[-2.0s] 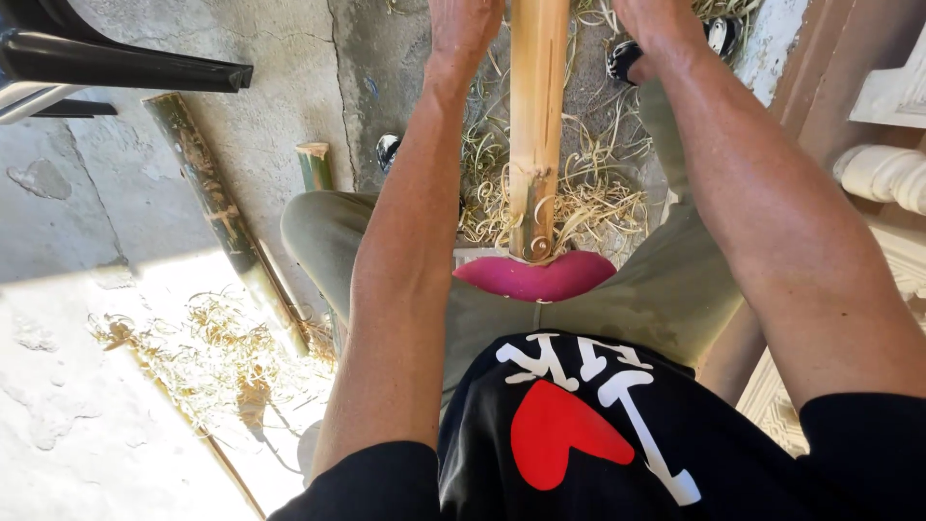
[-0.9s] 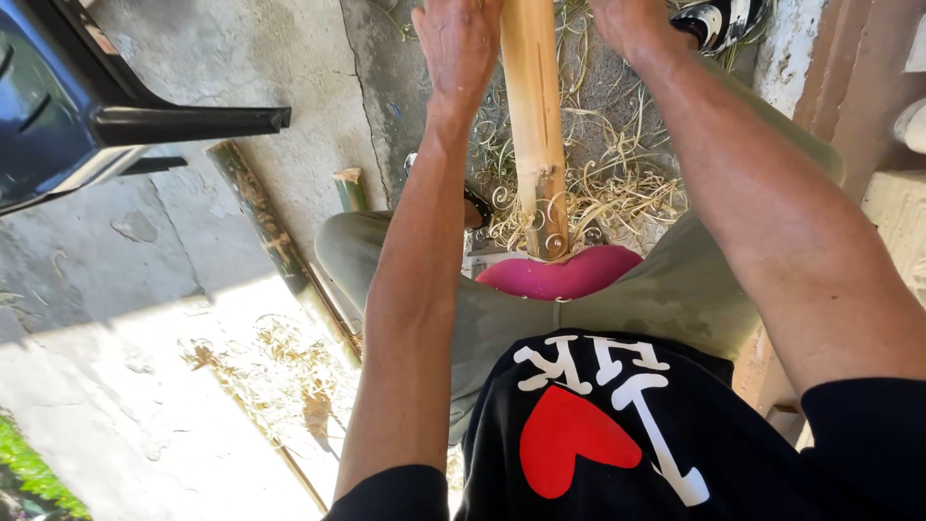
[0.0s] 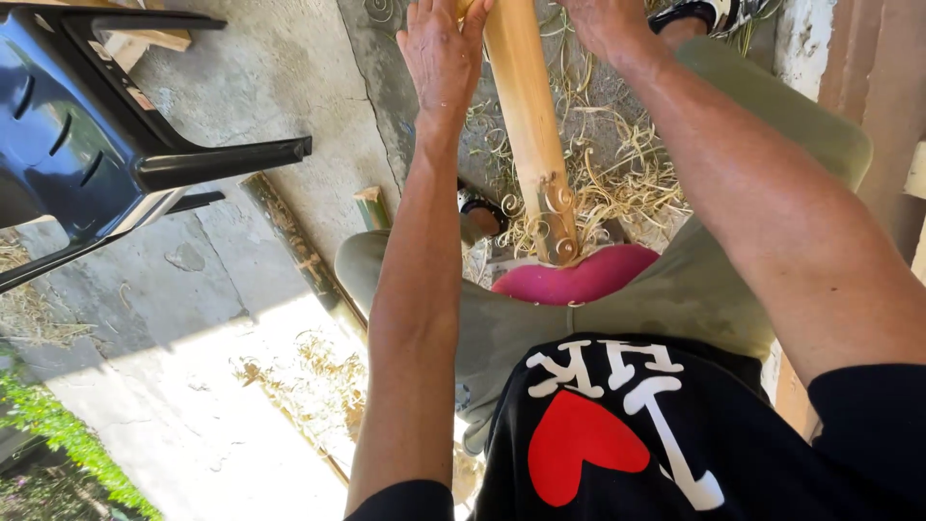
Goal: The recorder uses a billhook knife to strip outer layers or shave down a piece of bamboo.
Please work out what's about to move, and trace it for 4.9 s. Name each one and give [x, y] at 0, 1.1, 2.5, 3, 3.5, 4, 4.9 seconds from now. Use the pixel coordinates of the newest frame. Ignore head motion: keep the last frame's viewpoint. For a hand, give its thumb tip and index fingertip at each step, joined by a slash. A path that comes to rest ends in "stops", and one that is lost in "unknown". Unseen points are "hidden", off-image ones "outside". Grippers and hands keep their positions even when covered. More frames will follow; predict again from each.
curved billhook knife: hidden [565, 178] [561, 186] [563, 202] [570, 228] [571, 212] [552, 164]
left hand: outside [535, 186]/[519, 189] [539, 209]/[524, 206] [542, 219]/[522, 216] [547, 241]/[527, 237] [556, 233]/[534, 234] [530, 186]/[511, 178]
right hand: [550, 17]/[562, 20] [582, 163]/[597, 160] [587, 192]/[598, 188] [585, 208]/[606, 208] [590, 216]/[613, 215] [598, 210]/[607, 209] [578, 164]/[603, 164]

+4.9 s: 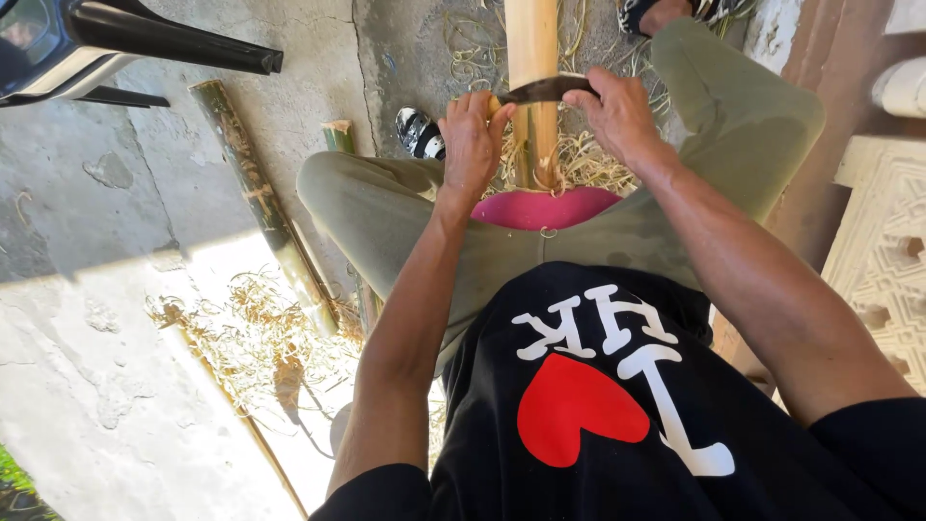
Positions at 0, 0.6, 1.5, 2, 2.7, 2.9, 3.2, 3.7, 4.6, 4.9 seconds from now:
curved billhook knife: [538, 90] [535, 108] [525, 108] [519, 109] [517, 116] [525, 168] [524, 103] [523, 85] [531, 165] [533, 98]
left hand: [513, 109]/[494, 100] [510, 121]/[495, 115] [503, 131]/[487, 137] [498, 130]/[483, 137] [497, 136]/[481, 142] [498, 175]/[480, 176] [503, 128]/[484, 129] [501, 108]/[481, 106] [505, 170]/[489, 169] [509, 118]/[490, 114]
right hand: [565, 94]/[589, 99] [566, 110]/[590, 118] [555, 121]/[578, 129] [544, 119]/[573, 125] [546, 119]/[572, 125] [552, 168]/[572, 171] [558, 110]/[577, 111] [555, 92]/[572, 90] [561, 163]/[566, 156] [559, 102]/[574, 102]

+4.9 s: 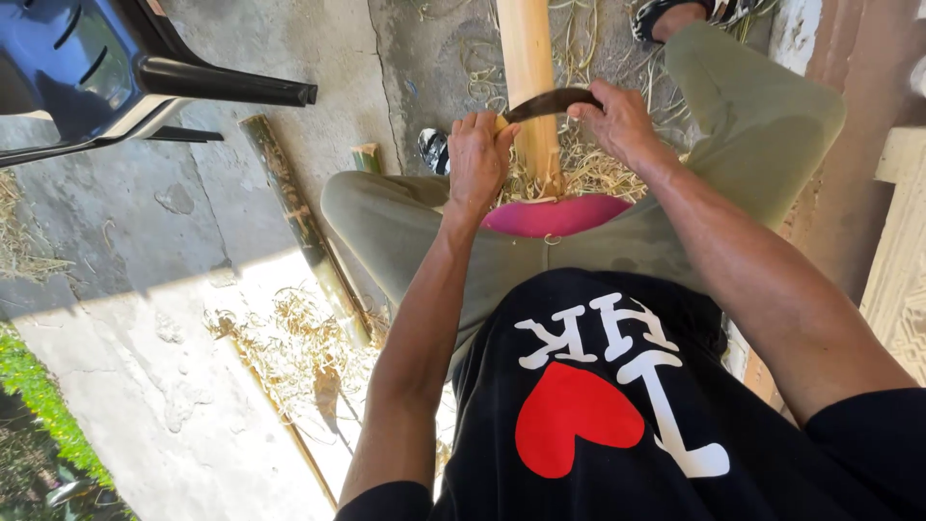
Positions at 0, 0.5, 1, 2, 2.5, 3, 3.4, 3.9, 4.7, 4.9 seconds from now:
curved billhook knife: [541, 104] [541, 168] [372, 83] [522, 90] [536, 75] [535, 74] [537, 71] [534, 51] [530, 83] [547, 86]
pale shaved bamboo pole: [528, 78] [528, 78] [530, 83] outside stops
left hand: [516, 126]/[497, 124] [513, 190]/[498, 183] [394, 147]/[405, 147] [505, 143]/[506, 168] [527, 111]/[512, 139] [525, 117]/[511, 140] [525, 121]/[515, 149] [525, 106]/[517, 134] [532, 121]/[519, 147] [534, 130]/[524, 151]
right hand: [569, 106]/[584, 105] [576, 170]/[598, 175] [505, 139]/[543, 123] [635, 44]/[635, 37] [593, 15]/[589, 30] [590, 18]/[593, 38] [585, 21]/[590, 42] [578, 14]/[586, 29] [587, 30]/[593, 51] [594, 35]/[598, 47]

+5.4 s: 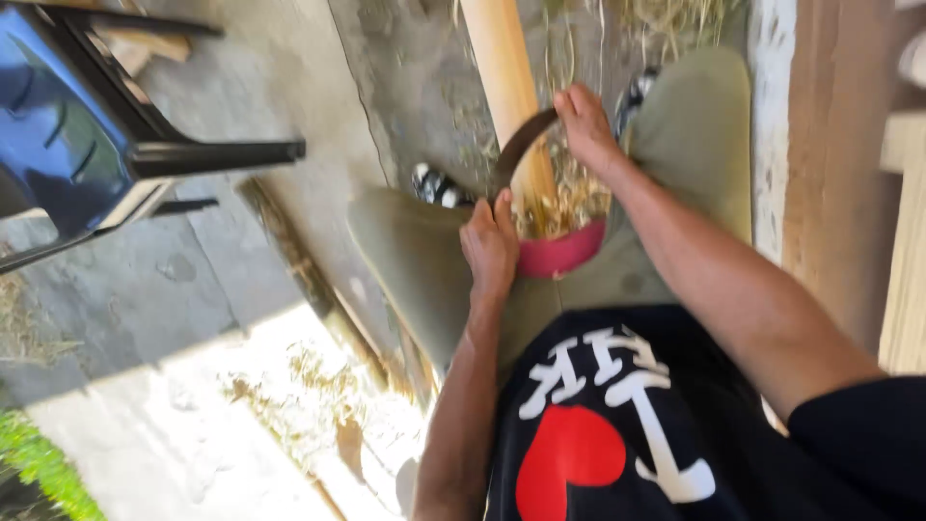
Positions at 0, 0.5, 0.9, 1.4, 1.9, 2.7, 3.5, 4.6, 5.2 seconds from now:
left hand: [502, 182]/[495, 204] [497, 189]/[492, 209] [513, 183]/[507, 204] [507, 202]/[501, 226] [500, 180]/[495, 202] [499, 179]/[494, 185] [500, 187]/[495, 203] [499, 186]/[495, 195] [505, 197]/[498, 219]
right hand: [552, 80]/[560, 92] [545, 82]/[555, 93] [560, 82]/[566, 96] [558, 108]/[564, 116] [556, 84]/[559, 86] [557, 62]/[563, 75] [554, 83]/[562, 94] [554, 79]/[561, 88] [558, 96]/[563, 105]

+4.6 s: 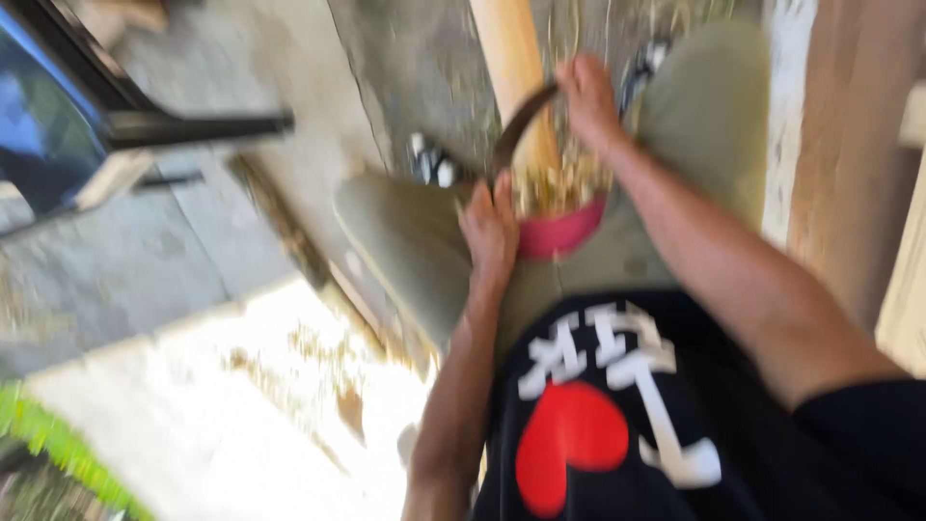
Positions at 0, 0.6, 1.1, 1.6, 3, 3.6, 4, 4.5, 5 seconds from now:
curved billhook knife: [515, 129] [517, 137] [518, 114] [519, 131] [508, 135] [510, 124] [508, 134] [518, 110] [504, 142]
left hand: [503, 177]/[498, 186] [509, 188]/[503, 210] [513, 164]/[508, 183] [513, 182]/[510, 205] [510, 191]/[506, 209] [501, 171]/[494, 197] [500, 185]/[497, 215] [519, 160]/[508, 183] [501, 187]/[498, 214]
right hand: [555, 58]/[561, 67] [559, 77]/[564, 86] [552, 47]/[561, 60] [550, 70]/[557, 83] [546, 90]/[555, 94] [550, 68]/[558, 76] [543, 84]/[553, 93] [558, 52]/[564, 65] [539, 85]/[546, 95]

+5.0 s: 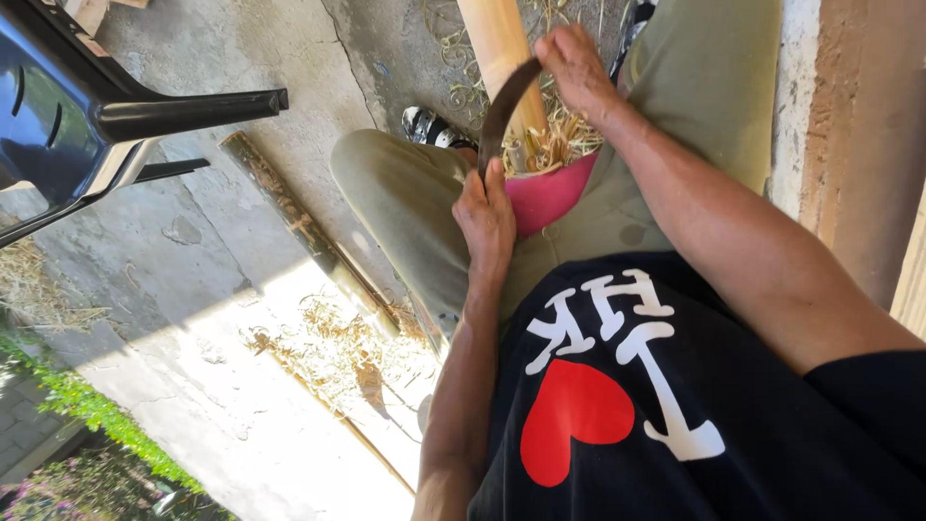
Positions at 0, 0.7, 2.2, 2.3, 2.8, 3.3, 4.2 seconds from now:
curved billhook knife: [499, 111] [504, 83] [498, 104] [501, 90] [513, 135] [513, 137] [512, 111]
left hand: [495, 162]/[494, 190] [498, 143]/[492, 168] [496, 145]/[500, 168] [495, 133]/[499, 151] [514, 165]/[470, 168] [511, 169]/[464, 152] [513, 147]/[468, 130]
right hand: [537, 46]/[545, 57] [546, 22]/[552, 36] [550, 33]/[558, 48] [555, 22]/[563, 36] [566, 56]/[550, 87] [555, 64]/[552, 90] [559, 40]/[552, 64]

